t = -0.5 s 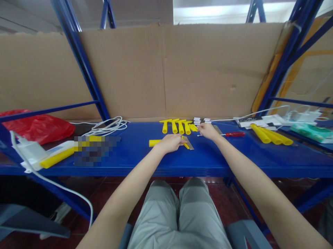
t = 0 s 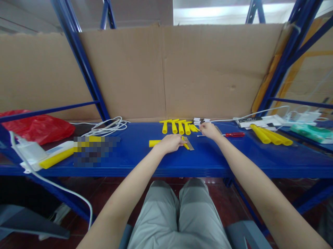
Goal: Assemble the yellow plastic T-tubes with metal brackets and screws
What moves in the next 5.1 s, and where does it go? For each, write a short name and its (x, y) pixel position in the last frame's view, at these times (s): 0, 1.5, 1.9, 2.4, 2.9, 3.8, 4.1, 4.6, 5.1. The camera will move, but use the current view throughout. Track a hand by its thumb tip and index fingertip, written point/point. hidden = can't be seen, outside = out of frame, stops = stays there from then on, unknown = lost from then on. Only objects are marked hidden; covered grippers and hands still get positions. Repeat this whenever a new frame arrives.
flat metal blade: (189, 143) (189, 144) (190, 144) (190, 144) (189, 144) (190, 145) (190, 146) (190, 144) (192, 136)
flat yellow plastic cover plate: (195, 128) (195, 128) (194, 127) (197, 127) (200, 119) (195, 136) (190, 139) (194, 134) (201, 128)
left hand: (182, 143)/(186, 143) (183, 144)/(188, 144) (183, 144)/(187, 144) (182, 144)/(187, 143) (182, 144)/(187, 143) (182, 144)/(187, 139) (182, 144)/(184, 135) (183, 144)/(188, 142) (182, 137)/(191, 135)
right hand: (200, 126)/(199, 132) (197, 130)/(198, 131) (196, 129)/(198, 131) (199, 129)/(200, 128) (206, 115)/(206, 117) (191, 131)/(191, 131) (188, 135)/(187, 134) (192, 131)/(190, 127) (193, 124)/(197, 126)

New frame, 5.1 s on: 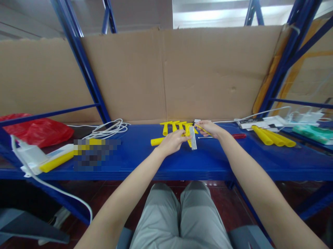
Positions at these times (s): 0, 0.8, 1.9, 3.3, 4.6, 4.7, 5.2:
flat metal blade: (193, 138) (191, 131) (190, 132) (192, 141) (190, 146) stops
flat yellow plastic cover plate: (202, 129) (202, 137) (199, 140) (199, 139) (202, 142) (200, 141) (197, 141)
left hand: (183, 139)/(191, 137) (178, 135)/(189, 131) (177, 137)/(189, 132) (184, 142)/(192, 140) (184, 147)/(189, 146) stops
right hand: (193, 125)/(197, 127) (193, 138)/(196, 138) (188, 140)/(194, 142) (188, 135)/(195, 139) (194, 140)/(193, 137) (194, 139)/(193, 136) (193, 137)/(194, 135)

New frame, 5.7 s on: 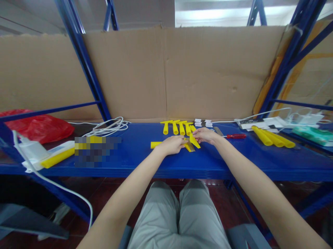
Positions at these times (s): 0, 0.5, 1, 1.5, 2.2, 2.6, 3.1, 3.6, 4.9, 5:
flat metal blade: (191, 147) (192, 148) hidden hidden (196, 140) (195, 142) (193, 139) stops
left hand: (184, 146)/(188, 143) (184, 146)/(186, 143) (183, 146)/(187, 141) (183, 146)/(186, 145) (185, 139)/(190, 135) (186, 141)/(194, 137) (184, 141)/(191, 136) stops
right hand: (192, 138)/(192, 134) (192, 138)/(190, 134) (189, 138)/(188, 135) (189, 136)/(190, 133) (189, 133)/(190, 132) (187, 135)/(189, 134) (208, 129)/(205, 128) (203, 132)/(199, 131) (201, 133)/(200, 133) (196, 130)/(196, 131)

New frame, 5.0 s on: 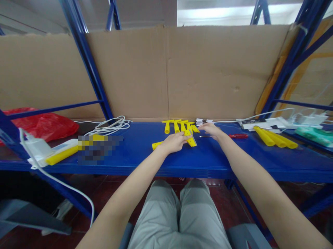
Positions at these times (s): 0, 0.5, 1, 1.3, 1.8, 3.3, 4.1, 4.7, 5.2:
small metal screw: (199, 128) (189, 134) (189, 134) (190, 135) (190, 135) hidden hidden hidden hidden
left hand: (185, 141)/(191, 136) (187, 142)/(193, 138) (187, 142)/(193, 138) (187, 142)/(193, 139) (188, 143)/(195, 139) (185, 140)/(190, 134) stops
right hand: (198, 129)/(197, 130) (190, 134)/(188, 135) (190, 134)/(189, 135) (191, 135)/(189, 136) (192, 135)/(190, 136) (190, 139)/(186, 135) (207, 126)/(203, 121) (216, 133)/(211, 129) (212, 131)/(210, 130)

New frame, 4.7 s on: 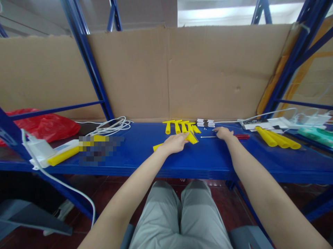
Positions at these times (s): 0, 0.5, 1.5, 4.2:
yellow T-shaped tube handle: (166, 145) (167, 144) (167, 145) (176, 148)
flat yellow plastic cover plate: (191, 138) (192, 138) (192, 137) (184, 131)

